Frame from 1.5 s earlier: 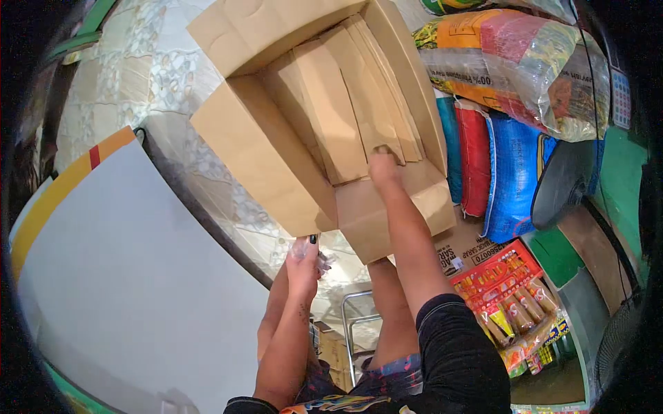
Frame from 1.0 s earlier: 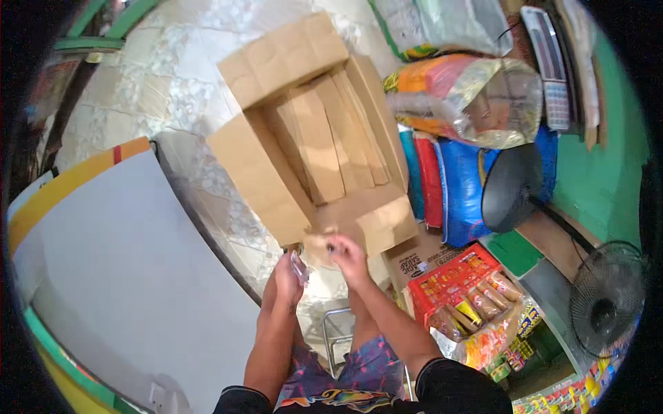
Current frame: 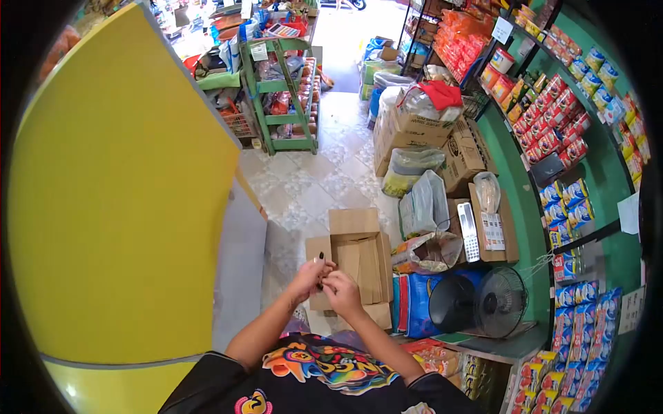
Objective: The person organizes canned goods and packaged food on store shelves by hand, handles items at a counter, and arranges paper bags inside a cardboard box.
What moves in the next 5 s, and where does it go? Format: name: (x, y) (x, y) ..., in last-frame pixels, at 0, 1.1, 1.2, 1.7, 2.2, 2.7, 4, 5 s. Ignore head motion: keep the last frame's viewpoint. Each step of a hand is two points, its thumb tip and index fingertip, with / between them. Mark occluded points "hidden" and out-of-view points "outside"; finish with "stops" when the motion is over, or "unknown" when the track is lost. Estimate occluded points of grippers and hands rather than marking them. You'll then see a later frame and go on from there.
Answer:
crumpled clear plastic wrapper: hidden hidden hidden hidden (256, 55) hidden (121, 104) hidden
left hand: (319, 256)/(330, 266) (324, 106)/(334, 95) (326, 94)/(336, 84) (302, 43)/(305, 37) (238, 62)/(243, 65) (191, 92)/(196, 88) (119, 103)/(119, 103) (115, 88)/(114, 85)
right hand: (325, 285)/(324, 280) (341, 106)/(324, 100) (343, 92)/(328, 88) (304, 44)/(302, 42) (255, 54)/(250, 55) (199, 88)/(195, 86) (127, 88)/(125, 87) (119, 86)/(119, 86)

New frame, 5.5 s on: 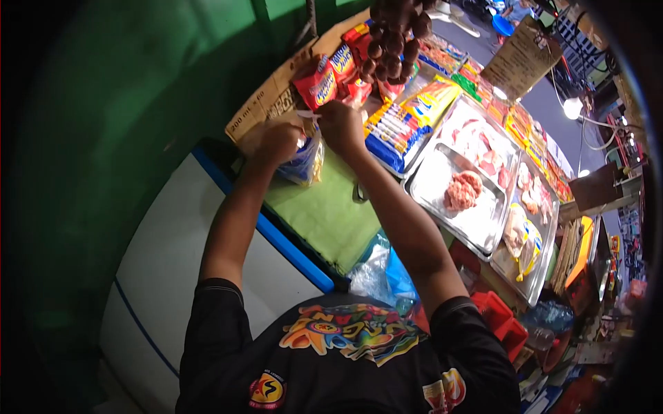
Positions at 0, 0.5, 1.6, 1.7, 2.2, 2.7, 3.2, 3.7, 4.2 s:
left hand: (297, 140)/(296, 138) (285, 189)/(291, 171) (415, 271)/(423, 264) (427, 294)/(435, 289) (466, 413)/(474, 413) outside outside outside outside
right hand: (323, 119)/(321, 111) (398, 199)/(400, 184) (430, 335)/(439, 327) (437, 347)/(447, 340) outside outside outside outside outside

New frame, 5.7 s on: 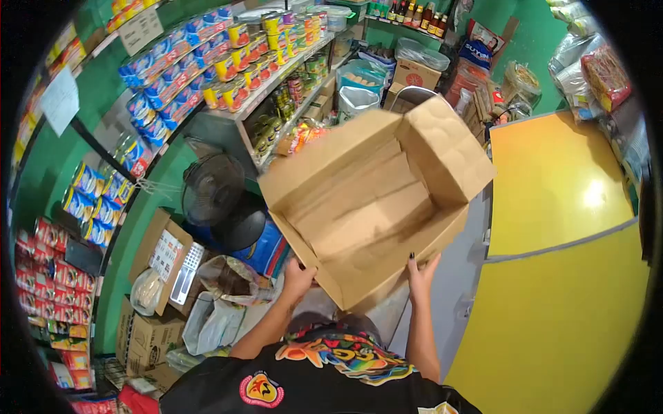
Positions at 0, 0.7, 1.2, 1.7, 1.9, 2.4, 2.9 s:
open cardboard box: (368, 205) (355, 148) (349, 146) (343, 146) stops
stack of flat brown cardboard strips: (363, 210) (344, 151) (338, 171) (330, 174) (329, 173) (326, 171) (343, 188)
left hand: (314, 267)/(311, 256) (307, 162)/(298, 149) (331, 151)/(315, 140) (341, 149)/(323, 144) (343, 150)/(324, 145) (343, 152)/(325, 144) (337, 153)/(318, 145)
right hand: (409, 258)/(437, 251) (378, 136)/(375, 118) (357, 141)/(348, 133) (365, 143)/(359, 141) (356, 133)/(350, 132) (350, 132)/(336, 128) (357, 147)/(340, 140)

